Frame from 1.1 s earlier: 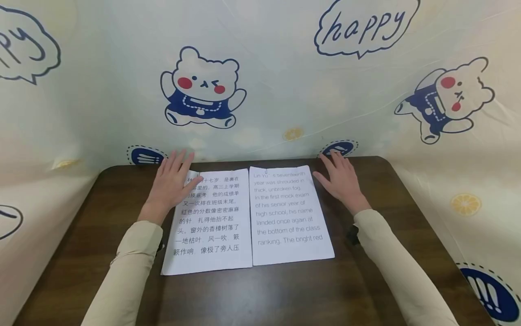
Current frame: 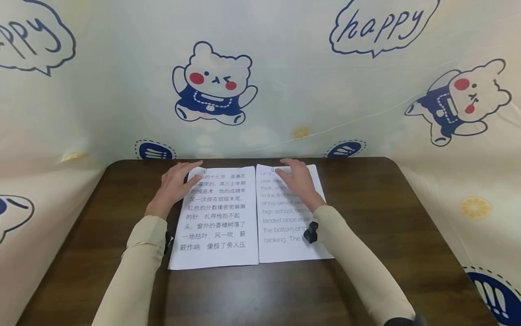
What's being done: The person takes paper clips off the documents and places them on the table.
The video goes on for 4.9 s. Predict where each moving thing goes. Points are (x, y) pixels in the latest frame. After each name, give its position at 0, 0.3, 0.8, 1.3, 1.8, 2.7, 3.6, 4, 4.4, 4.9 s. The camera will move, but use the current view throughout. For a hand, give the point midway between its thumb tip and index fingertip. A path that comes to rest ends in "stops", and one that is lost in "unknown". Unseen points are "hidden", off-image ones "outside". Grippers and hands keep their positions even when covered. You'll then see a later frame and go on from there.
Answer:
left hand: (192, 170) (192, 172) (187, 173) (185, 173) (179, 170) (173, 173) (176, 174) stops
right hand: (271, 164) (253, 165) (242, 175) (240, 177) (238, 167) (228, 160) (225, 166) (225, 164) (225, 163) (230, 159)

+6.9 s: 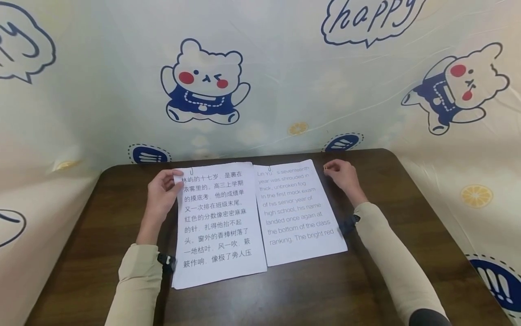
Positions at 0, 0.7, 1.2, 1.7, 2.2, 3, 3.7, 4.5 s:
green paper clip: (191, 171) (191, 171) (191, 171) (191, 171) (193, 172) (195, 171) (199, 172) (201, 166)
right hand: (319, 169) (321, 166) (252, 151) (197, 159) (181, 171) (184, 170) (187, 169) (191, 165)

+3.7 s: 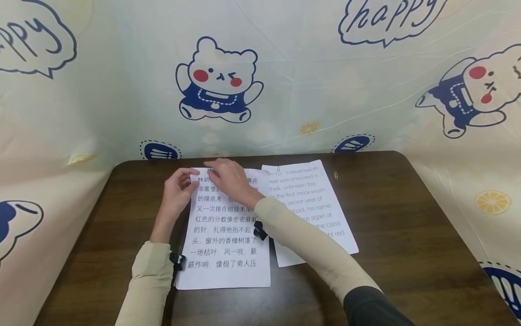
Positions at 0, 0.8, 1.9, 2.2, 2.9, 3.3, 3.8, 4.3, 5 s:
green paper clip: (209, 169) (211, 164) (284, 147) (314, 148) (342, 171) (343, 173) stops
right hand: (198, 167) (202, 162) (277, 144) (305, 146) (337, 167) (337, 170) (338, 172) (341, 169) (341, 169)

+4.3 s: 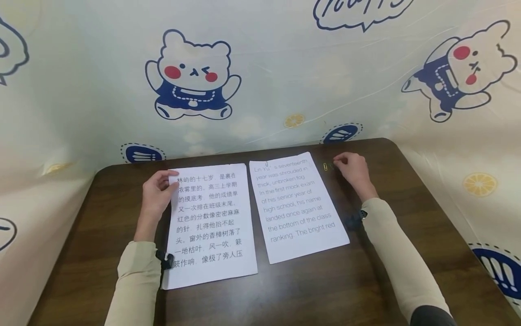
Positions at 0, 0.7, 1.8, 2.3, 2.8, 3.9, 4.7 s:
left hand: (168, 178) (167, 179) (166, 180) (163, 166) (191, 156) (230, 158) (241, 164)
right hand: (329, 161) (329, 161) (335, 165) (335, 163) (332, 159) (315, 155) (307, 156)

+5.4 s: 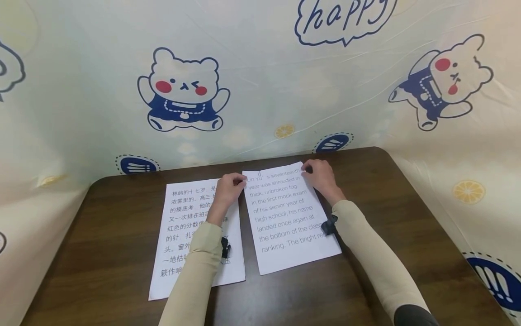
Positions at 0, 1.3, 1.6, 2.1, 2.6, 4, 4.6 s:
right hand: (296, 169) (298, 166) (297, 167) (298, 164) (290, 158) stops

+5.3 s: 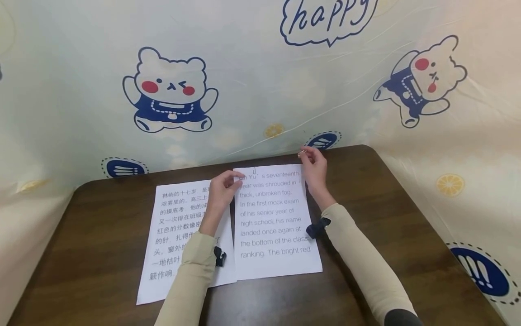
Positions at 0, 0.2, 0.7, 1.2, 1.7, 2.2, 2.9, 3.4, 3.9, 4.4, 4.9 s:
white paper clip: (300, 155) (305, 154) (323, 166) (318, 170) stops
dark blue paper clip: (254, 170) (254, 170) (254, 170) (254, 170) (254, 170) (253, 170) (253, 169) (256, 168) (259, 164) (289, 156) (326, 166)
right hand: (293, 151) (301, 150) (317, 164) (314, 168) (286, 155) (246, 166) (246, 167) (248, 166) (254, 165) (286, 153) (320, 164)

